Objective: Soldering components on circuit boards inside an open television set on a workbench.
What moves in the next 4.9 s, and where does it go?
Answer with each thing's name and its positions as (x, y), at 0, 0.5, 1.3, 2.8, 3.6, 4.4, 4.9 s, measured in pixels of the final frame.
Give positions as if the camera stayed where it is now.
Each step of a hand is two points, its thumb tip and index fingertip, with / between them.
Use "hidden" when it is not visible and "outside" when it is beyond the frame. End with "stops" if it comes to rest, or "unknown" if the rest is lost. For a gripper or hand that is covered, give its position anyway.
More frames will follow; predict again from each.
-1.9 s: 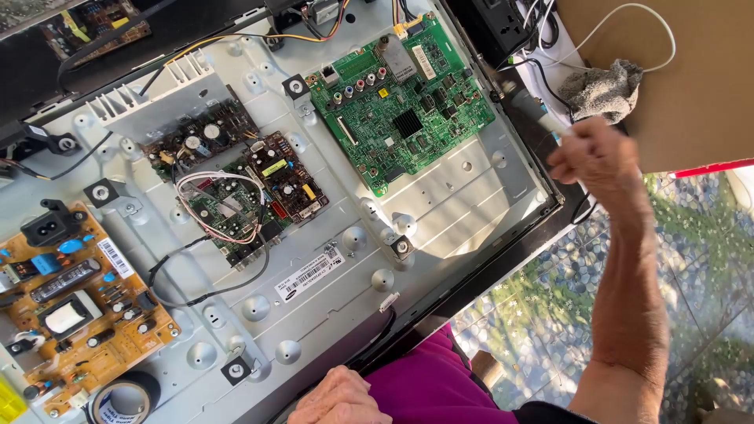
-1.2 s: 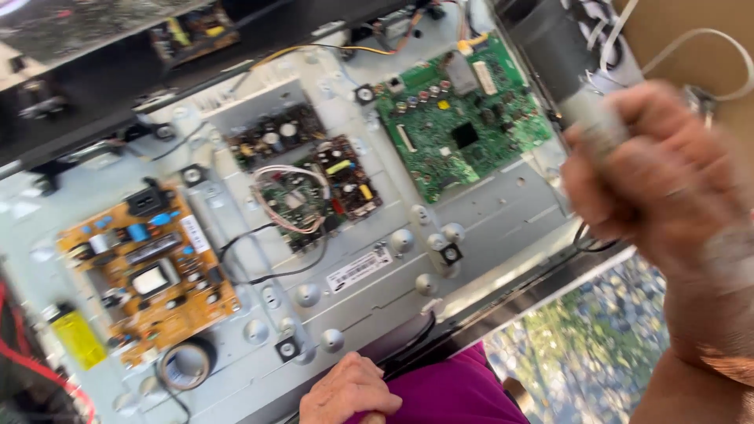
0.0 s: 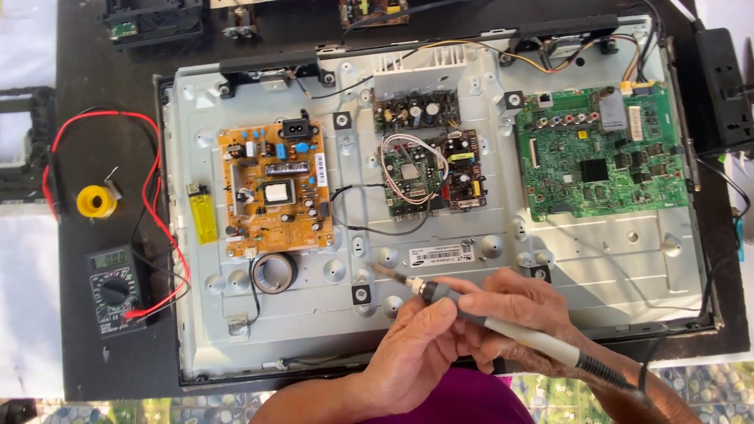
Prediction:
white and grey soldering iron: (485, 320) (549, 178) (362, 171) (744, 106) (365, 125) (373, 127) (374, 135)
left hand: (449, 304)/(485, 317) (383, 325)/(412, 322) (242, 191)/(239, 177) (226, 183)/(235, 176) (235, 196)/(221, 172) (237, 190)/(228, 171) (238, 197)/(226, 177)
right hand: (480, 350)/(466, 296) (547, 193)/(527, 157) (352, 185)/(338, 169) (675, 176)/(743, 110) (349, 145)/(339, 128) (351, 140)/(346, 115) (352, 149)/(346, 130)

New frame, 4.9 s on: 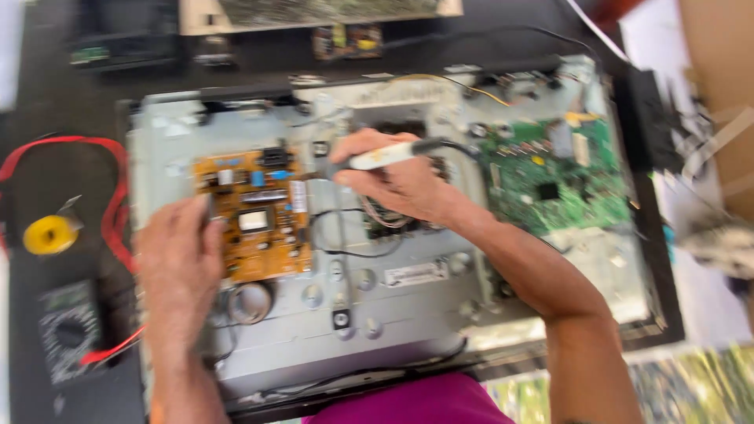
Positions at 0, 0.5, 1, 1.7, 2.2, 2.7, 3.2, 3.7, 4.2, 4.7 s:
white and grey soldering iron: (358, 161) (352, 169) (338, 180) (346, 173) (351, 168) (349, 171) (348, 177) (339, 184) (340, 183) (351, 173)
right hand: (337, 175)/(332, 157) (335, 179)/(332, 164) (339, 198)/(323, 159) (322, 185)/(322, 167) (326, 179)/(327, 161) (323, 182)/(323, 164) (320, 188)/(321, 171) (316, 197)/(306, 179) (320, 194)/(308, 177) (329, 185)/(321, 168)

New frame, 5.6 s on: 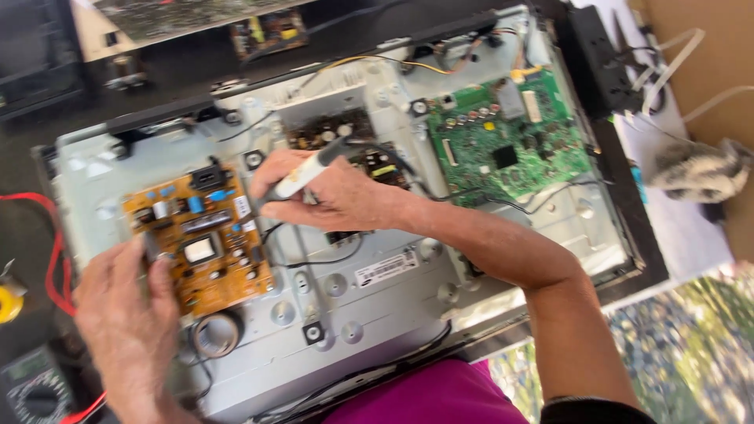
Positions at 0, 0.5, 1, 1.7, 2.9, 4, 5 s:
white and grey soldering iron: (283, 190) (290, 201) (297, 191) (296, 195) (297, 193) (301, 196) (295, 206)
left hand: (158, 260)/(141, 241) (159, 256)/(133, 237) (157, 260)/(137, 238) (158, 262)/(137, 240) (149, 262)/(137, 237) (222, 276)/(140, 238) (224, 276)/(139, 238)
right hand: (267, 209)/(255, 197) (279, 226)/(260, 204) (285, 213)/(270, 199) (283, 221)/(266, 199) (282, 216)/(270, 194) (283, 217)/(273, 197) (282, 236)/(265, 211)

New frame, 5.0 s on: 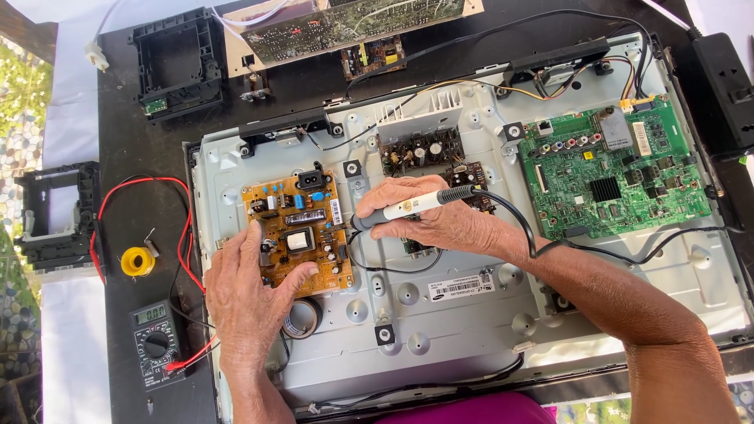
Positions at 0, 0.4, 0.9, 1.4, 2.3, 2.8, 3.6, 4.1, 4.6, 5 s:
white and grey soldering iron: (388, 213) (395, 207) (396, 205) (397, 200) (399, 199) (397, 206) (385, 203) (383, 191) (365, 188) (355, 182)
right hand: (373, 238)/(361, 215) (376, 223)/(369, 205) (376, 220)/(371, 204) (376, 215)/(373, 203) (378, 214)/(376, 203) (375, 222)/(372, 207) (371, 225)/(361, 205) (367, 213)/(363, 201) (345, 209)/(345, 201) (334, 199)/(338, 200)

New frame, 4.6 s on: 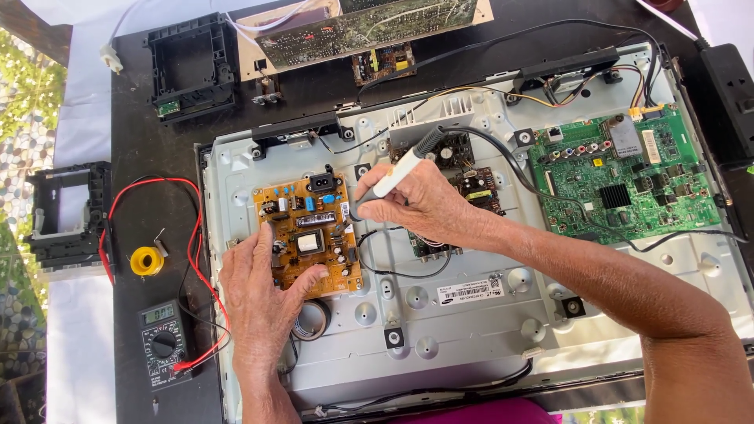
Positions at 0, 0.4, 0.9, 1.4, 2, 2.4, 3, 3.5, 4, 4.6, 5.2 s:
white and grey soldering iron: (379, 190) (370, 184) (367, 183) (354, 214) (340, 237) (346, 234) (342, 246) (343, 241) (343, 242) (351, 241) (359, 235)
right hand: (360, 210)/(358, 203) (349, 200)/(353, 201) (344, 198)/(348, 197) (339, 226)/(343, 221) (327, 244)/(337, 233) (333, 238)/(343, 235) (330, 251)/(339, 239) (329, 245)/(335, 236) (331, 250)/(337, 235) (333, 244)/(341, 236) (362, 230)/(358, 233)

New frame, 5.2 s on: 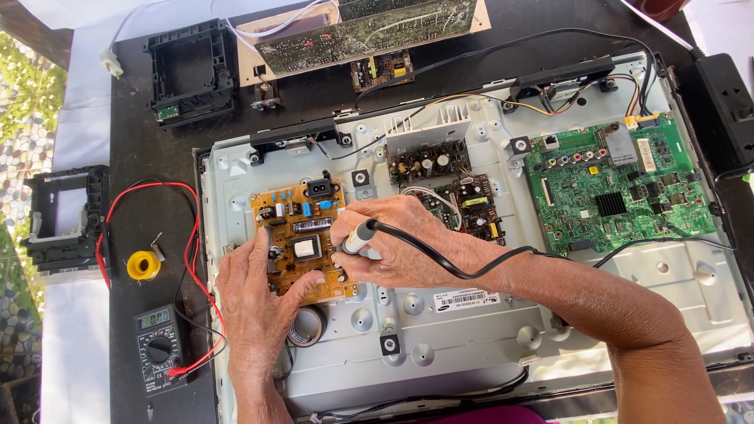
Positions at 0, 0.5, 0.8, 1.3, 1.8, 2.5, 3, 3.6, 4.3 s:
white and grey soldering iron: (352, 244) (355, 246) (355, 247) (362, 235) (361, 235) (362, 240) (373, 246) (386, 247) (385, 251)
right hand: (355, 239)/(351, 243) (369, 243)/(358, 254) (347, 245)/(347, 254) (345, 235)/(352, 234) (346, 234)/(352, 235) (347, 240)/(353, 239) (355, 252)/(363, 244) (368, 256)/(374, 256) (366, 260)/(370, 256)

